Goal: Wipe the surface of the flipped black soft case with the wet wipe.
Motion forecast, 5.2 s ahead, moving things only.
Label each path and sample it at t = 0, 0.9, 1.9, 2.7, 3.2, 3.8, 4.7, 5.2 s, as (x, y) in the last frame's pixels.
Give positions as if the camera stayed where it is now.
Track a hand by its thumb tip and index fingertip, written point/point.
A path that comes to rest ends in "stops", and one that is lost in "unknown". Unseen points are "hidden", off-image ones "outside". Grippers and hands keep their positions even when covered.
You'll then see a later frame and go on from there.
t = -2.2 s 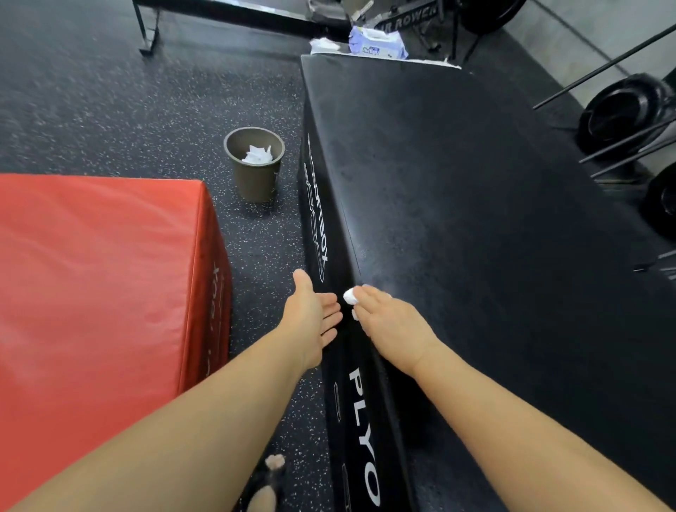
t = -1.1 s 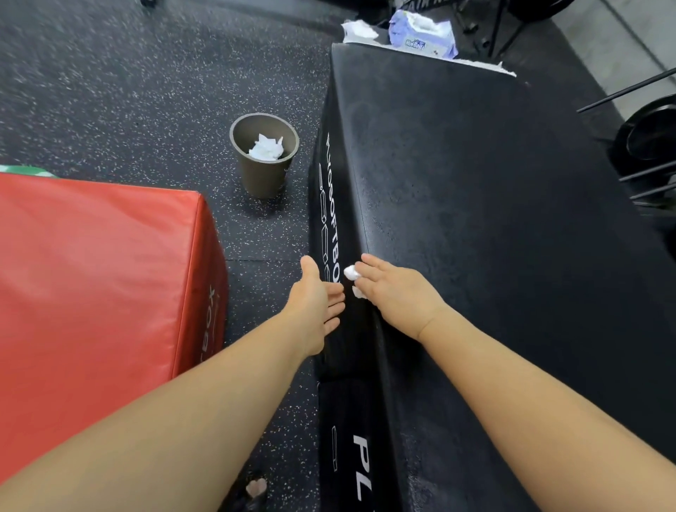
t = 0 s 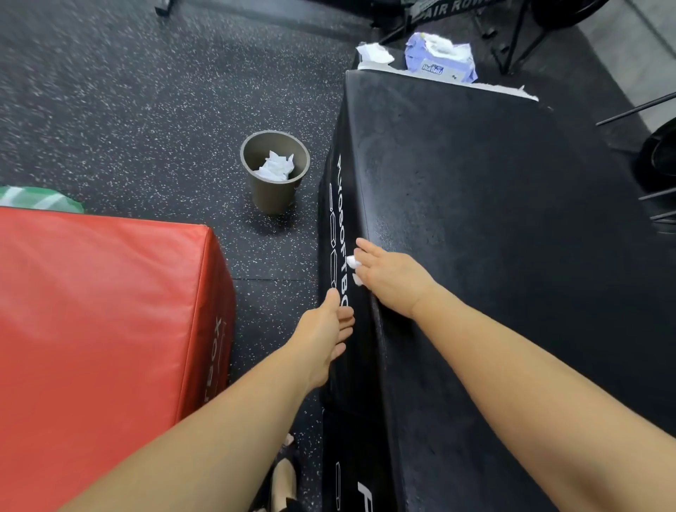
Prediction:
white wet wipe: (355, 266) (351, 231) (355, 188) (353, 163) (340, 122) (344, 88) (345, 81) (349, 74)
left hand: (334, 291)/(354, 309) (317, 210)/(348, 229) (321, 145)/(348, 168) (328, 110)/(352, 139) (320, 84)/(343, 112) (322, 58)/(345, 80) (320, 55)/(340, 80) (328, 43)/(348, 69)
right hand: (366, 272)/(350, 262) (361, 228)/(342, 228) (362, 228)/(358, 204) (365, 201)/(359, 180) (347, 125)/(338, 115) (349, 100)/(347, 98) (348, 84)/(345, 84) (354, 69)/(354, 73)

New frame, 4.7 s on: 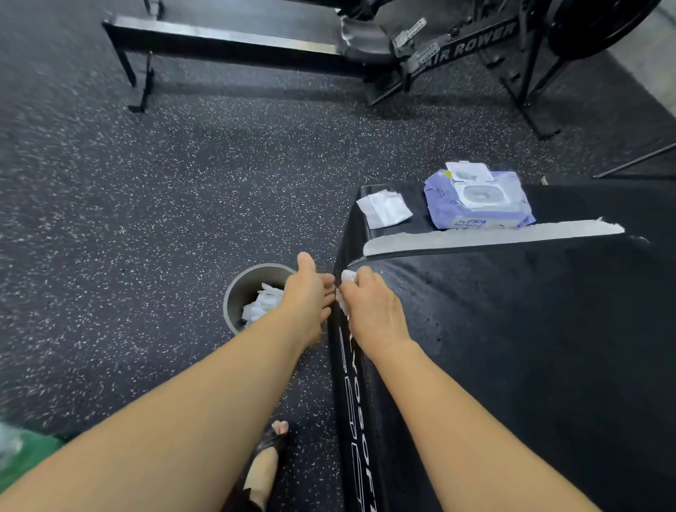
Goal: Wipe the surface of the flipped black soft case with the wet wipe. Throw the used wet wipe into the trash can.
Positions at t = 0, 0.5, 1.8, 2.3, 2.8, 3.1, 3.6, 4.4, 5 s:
white wet wipe: (346, 281) (351, 267) (371, 307) (418, 198) (423, 182) (413, 170) (385, 221) (385, 217) (325, 197)
folded white wet wipe: (383, 209) (383, 209) (383, 209) (383, 209) (383, 209) (383, 209) (383, 209) (389, 207) (331, 192)
left hand: (305, 255)/(338, 277) (315, 230)/(348, 255) (328, 202)/(357, 235) (432, 189)/(429, 201) (423, 176)/(426, 186) (391, 166)/(399, 168) (377, 199)/(377, 198) (374, 200)/(375, 193) (316, 185)/(320, 190)
right hand: (351, 290)/(346, 283) (357, 262)/(357, 261) (381, 305)/(376, 295) (428, 190)/(419, 190) (428, 187)/(428, 200) (428, 191)/(440, 193) (388, 209)/(391, 206) (406, 218)/(411, 218) (341, 199)/(348, 190)

